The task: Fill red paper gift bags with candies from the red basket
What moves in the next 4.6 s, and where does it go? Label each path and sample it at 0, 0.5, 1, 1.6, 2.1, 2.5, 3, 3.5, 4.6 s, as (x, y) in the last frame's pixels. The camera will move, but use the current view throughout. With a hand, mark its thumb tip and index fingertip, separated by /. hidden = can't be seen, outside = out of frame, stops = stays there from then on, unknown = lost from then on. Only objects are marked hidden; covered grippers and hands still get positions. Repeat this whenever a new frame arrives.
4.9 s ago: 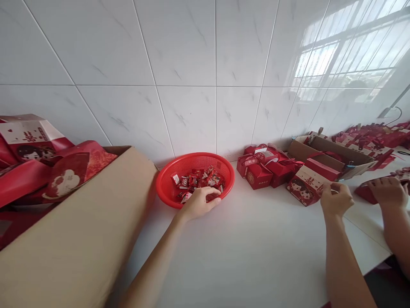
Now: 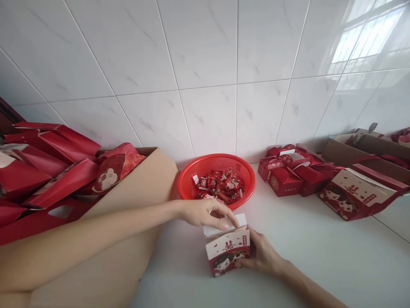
left hand: (231, 230)/(238, 231) (195, 190)/(200, 192) (200, 203)/(200, 207) (199, 205)/(201, 207) (200, 206)/(202, 208) (200, 207)/(203, 206) (200, 207)/(210, 185) (220, 187)/(218, 186) (201, 208)/(205, 206)
right hand: (233, 266)/(234, 239) (251, 242)/(240, 227) (232, 181)/(231, 179) (230, 169)/(232, 171) (229, 179)/(228, 181) (232, 181)/(224, 180) (236, 201)/(233, 195) (219, 174)/(218, 183) (219, 173)/(217, 174)

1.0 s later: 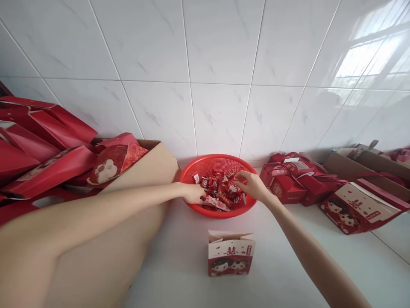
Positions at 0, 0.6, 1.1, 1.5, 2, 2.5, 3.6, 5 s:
left hand: (202, 203)/(201, 207) (201, 206)/(202, 208) (202, 206)/(203, 208) (202, 207)/(204, 206) (202, 207)/(213, 185) (227, 189)/(223, 187) (204, 209)/(207, 207) (211, 184)/(217, 184)
right hand: (237, 183)/(235, 181) (235, 171)/(237, 173) (232, 181)/(231, 183) (236, 183)/(228, 181) (239, 205)/(236, 197) (227, 176)/(224, 184) (223, 174)/(220, 174) (227, 175)/(225, 176)

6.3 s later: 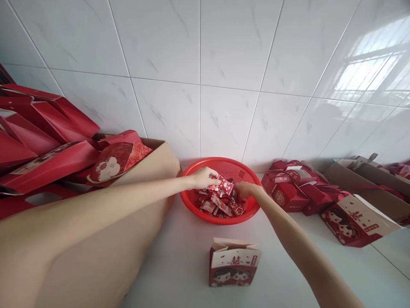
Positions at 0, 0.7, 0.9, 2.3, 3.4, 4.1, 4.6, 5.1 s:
handful of red wrapped candies: (222, 187) (220, 184) (219, 184) (217, 184) (214, 182) stops
left hand: (222, 183)/(216, 186) (217, 179)/(222, 174) (217, 179)/(221, 174) (215, 176)/(219, 173) (209, 177)/(214, 174) (208, 177)/(213, 172) (207, 177)/(213, 175) (207, 178)/(213, 177)
right hand: (245, 200)/(237, 198) (234, 181)/(229, 179) (233, 183)/(228, 179) (231, 185)/(229, 183) (234, 193)/(224, 194) (234, 191)/(226, 194) (231, 201)/(215, 201) (227, 210)/(216, 204)

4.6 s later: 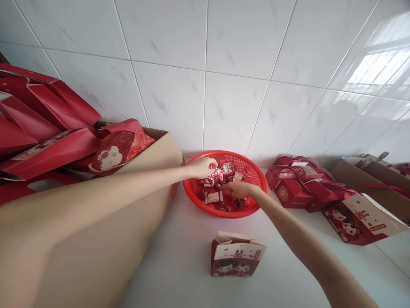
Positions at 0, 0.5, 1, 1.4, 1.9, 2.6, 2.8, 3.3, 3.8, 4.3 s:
red and cream paper gift bag with cartoon couple: (237, 256) (237, 256) (237, 256) (237, 256) (237, 256) (237, 256) (237, 256) (237, 256) (232, 231) (230, 236)
handful of red wrapped candies: (215, 175) (215, 174) (215, 174) (217, 175) (246, 185) (260, 202) (253, 212) (242, 202) (237, 205) (238, 204)
left hand: (211, 170)/(217, 168) (211, 171)/(217, 170) (211, 171)/(216, 169) (212, 170)/(218, 167) (239, 180)/(245, 171) (264, 206)/(261, 199) (245, 210)/(259, 189) (225, 203)/(246, 218) (221, 196)/(234, 203) (231, 211)/(233, 212)
right hand: (234, 195)/(218, 194) (230, 203)/(219, 197) (214, 207)/(206, 206) (223, 195)/(229, 194) (266, 180)/(262, 181) (288, 204)/(278, 201) (277, 217)/(267, 213) (254, 232)/(249, 233) (251, 214)/(247, 214) (254, 214)/(250, 213)

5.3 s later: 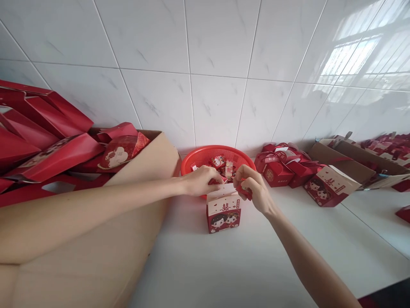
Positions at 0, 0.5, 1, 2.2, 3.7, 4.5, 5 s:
handful of red wrapped candies: (224, 181) (221, 183) (219, 181) (225, 178) (221, 180) (226, 180) (237, 173)
right hand: (241, 184)/(241, 184) (227, 186)/(224, 191) (229, 195)/(217, 198) (233, 176)/(237, 178) (229, 191)/(227, 197) (230, 180)/(230, 178) (246, 172)/(247, 174)

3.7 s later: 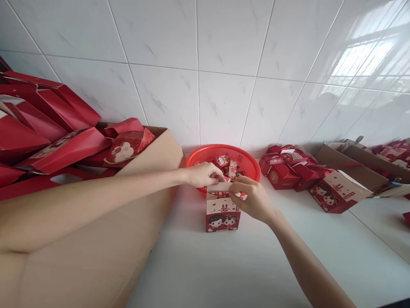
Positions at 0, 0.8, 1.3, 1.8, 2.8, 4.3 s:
red and cream paper gift bag with cartoon couple: (223, 210) (226, 211) (224, 211) (226, 214) (226, 215) (238, 202)
handful of red wrapped candies: (225, 180) (231, 180) (242, 174) (235, 182) (227, 199) hidden
left hand: (216, 183)/(225, 185) (223, 184)/(239, 174) (226, 192)/(223, 195) (223, 210)/(227, 193) (212, 202)/(229, 193) (227, 178)/(241, 161)
right hand: (233, 191)/(231, 197) (235, 181)/(234, 178) (253, 174)/(253, 175) (243, 184)/(246, 185) (237, 199)/(229, 202) (253, 188)/(247, 191)

